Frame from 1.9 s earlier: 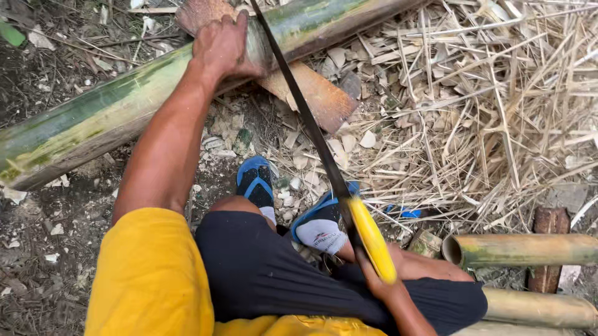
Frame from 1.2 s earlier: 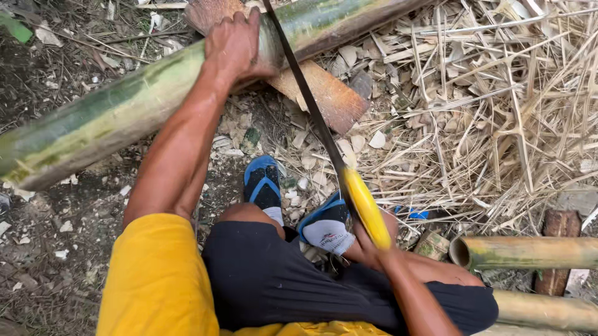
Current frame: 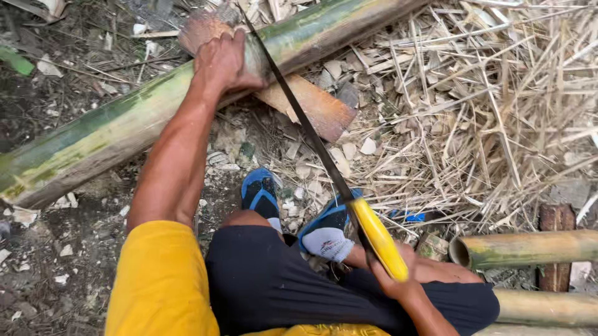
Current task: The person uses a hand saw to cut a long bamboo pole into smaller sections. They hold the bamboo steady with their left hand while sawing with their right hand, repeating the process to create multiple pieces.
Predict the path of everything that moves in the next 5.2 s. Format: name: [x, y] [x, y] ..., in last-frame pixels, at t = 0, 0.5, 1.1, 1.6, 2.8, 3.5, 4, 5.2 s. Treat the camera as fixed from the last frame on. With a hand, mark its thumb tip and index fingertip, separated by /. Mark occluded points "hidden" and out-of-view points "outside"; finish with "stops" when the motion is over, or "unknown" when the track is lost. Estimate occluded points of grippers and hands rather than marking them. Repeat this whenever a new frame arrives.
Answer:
hand saw with yellow handle: [332, 168] [321, 145] [318, 139] [285, 82] [352, 189] [348, 193] [321, 143] [306, 127]
long green bamboo pole: [248, 67] [247, 59] [269, 44] [285, 45] [279, 70] [280, 59] [279, 51] [275, 56]
left hand: [262, 86]/[235, 39] [255, 78]/[231, 44] [259, 78]/[234, 37] [263, 82]/[238, 29] [272, 101]/[247, 49] [267, 99]/[243, 37] [264, 92]/[240, 38] [261, 80]/[236, 32]
right hand: [350, 217]/[350, 205] [349, 216]/[351, 208] [351, 218]/[352, 218] [312, 151]/[317, 142] [391, 274]/[393, 268] [371, 245]/[371, 235] [352, 220]/[360, 222] [334, 202]/[336, 190]

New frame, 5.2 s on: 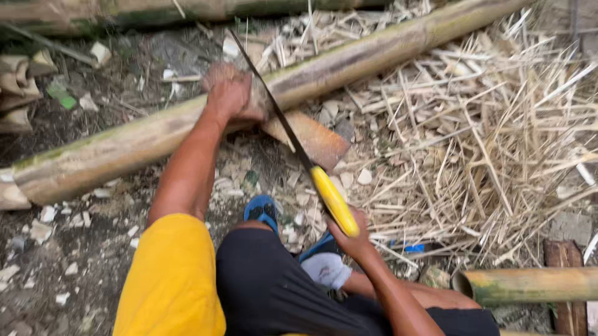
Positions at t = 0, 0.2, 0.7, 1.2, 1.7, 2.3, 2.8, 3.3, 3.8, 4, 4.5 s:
hand saw with yellow handle: [301, 151] [327, 187] [325, 191] [300, 150] [282, 114] [310, 150] [271, 100] [315, 160] [344, 204] [281, 107] [324, 177]
long green bamboo pole: [276, 93] [265, 90] [265, 92] [268, 96] [255, 88] [280, 104] [275, 106] [270, 98] [272, 94] [275, 97] [269, 94]
left hand: [263, 114]/[244, 75] [262, 98]/[239, 75] [258, 106]/[240, 74] [261, 119]/[243, 82] [260, 119]/[246, 85] [267, 139]/[259, 92] [266, 134]/[254, 85] [266, 132]/[251, 82] [266, 130]/[247, 78] [270, 132]/[256, 81] [265, 126]/[248, 74]
right hand: [327, 219]/[329, 208] [361, 260]/[358, 247] [351, 252]/[350, 247] [328, 218]/[328, 208] [301, 177]/[305, 177] [334, 216]/[338, 212] [299, 158]/[303, 158] [351, 228]/[347, 218] [382, 274]/[379, 263] [305, 163]/[309, 166] [362, 248]/[358, 238]

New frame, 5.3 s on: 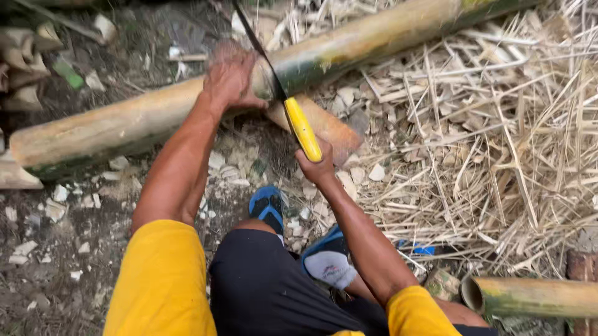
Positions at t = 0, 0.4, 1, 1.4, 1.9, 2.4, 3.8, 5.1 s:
hand saw with yellow handle: [278, 84] [288, 102] [275, 77] [339, 192] [314, 140] [283, 90] [441, 143] [421, 139]
long green bamboo pole: [276, 75] [275, 86] [263, 76] [259, 76] [267, 67] [385, 14] [385, 14] [350, 54]
short green bamboo section: hidden hidden hidden hidden hidden [181, 140] [597, 317] [549, 295]
left hand: [265, 104]/[252, 43] [263, 114]/[265, 73] [261, 112]/[250, 50] [262, 112]/[249, 51] [263, 107]/[247, 43] [262, 127]/[240, 62] [363, 122]/[354, 95] [227, 84]/[234, 92]
right hand: [299, 143]/[303, 142] [311, 168]/[314, 163] [298, 135]/[300, 131] [370, 264]/[370, 258] [343, 210]/[345, 206] [309, 155]/[311, 156] [564, 303]/[572, 333] [389, 187]/[399, 181]

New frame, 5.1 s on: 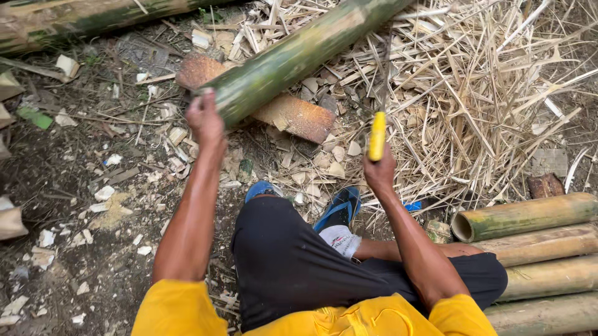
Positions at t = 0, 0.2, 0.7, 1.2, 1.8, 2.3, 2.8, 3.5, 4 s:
hand saw with yellow handle: [381, 107] [392, 114] [301, 138] [292, 158] [278, 145] [285, 150] [228, 111] [217, 109] [284, 158]
long green bamboo pole: [304, 51] [251, 88] [212, 114] [253, 114] [242, 105] [244, 105] [246, 98] [244, 104] [247, 110]
left hand: [205, 89]/[211, 97] [101, 181]/[115, 173] [42, 277]/[53, 262] [233, 164]/[211, 115] [242, 154]/[217, 112] [239, 152]/[221, 115] [238, 151]/[221, 116] [238, 152]/[224, 118] [237, 151]/[224, 114]
right hand: [366, 155]/[374, 148] [385, 160]/[393, 156] [343, 196]/[349, 188] [328, 216]/[333, 204] [322, 195]/[325, 183] [332, 203]/[332, 194] [267, 155]/[267, 150] [254, 154]/[251, 142] [323, 211]/[324, 203]

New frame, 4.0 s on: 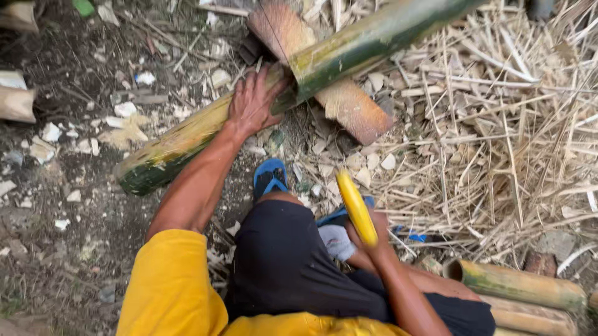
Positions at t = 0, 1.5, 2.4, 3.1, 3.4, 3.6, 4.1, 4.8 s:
hand saw with yellow handle: [329, 149] [296, 99] [334, 161] [343, 179] [289, 91] [352, 196] [324, 146] [346, 191]
long green bamboo pole: [299, 79] [290, 76] [290, 71] [289, 70] [286, 72] [281, 67] [286, 76] [286, 64]
left hand: [280, 122]/[284, 78] [287, 114]/[264, 61] [290, 113]/[262, 53] [285, 109]/[259, 54] [285, 108]/[259, 54] [284, 106]/[255, 46] [290, 112]/[262, 59] [284, 106]/[259, 47]
right hand: [348, 219]/[352, 211] [315, 160]/[322, 152] [358, 240]/[357, 224] [371, 263]/[369, 247] [311, 157]/[315, 140] [367, 256]/[373, 245] [344, 219]/[348, 206] [367, 266]/[369, 252]

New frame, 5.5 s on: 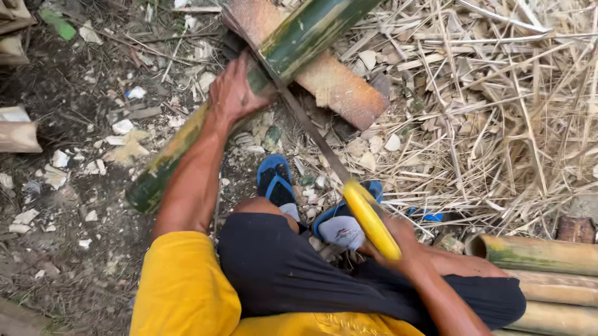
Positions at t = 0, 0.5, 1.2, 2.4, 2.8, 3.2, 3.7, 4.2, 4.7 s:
hand saw with yellow handle: [332, 161] [346, 177] [330, 158] [290, 100] [273, 79] [356, 184] [336, 159] [288, 97] [254, 56]
long green bamboo pole: [269, 63] [267, 66] [271, 61] [272, 63] [266, 65] [261, 62] [262, 54] [258, 56] [260, 58]
left hand: [271, 104]/[240, 49] [270, 103]/[239, 46] [276, 95]/[241, 50] [278, 102]/[243, 58] [277, 102]/[242, 54] [271, 99]/[235, 43] [271, 95]/[232, 37] [266, 93]/[225, 41] [263, 95]/[228, 43]
right hand: [359, 224]/[361, 209] [378, 260]/[376, 242] [369, 241]/[368, 207] [329, 184]/[330, 165] [306, 150]/[311, 130] [395, 267]/[396, 250] [376, 242]/[379, 226] [329, 184]/[332, 166] [290, 132]/[295, 116]

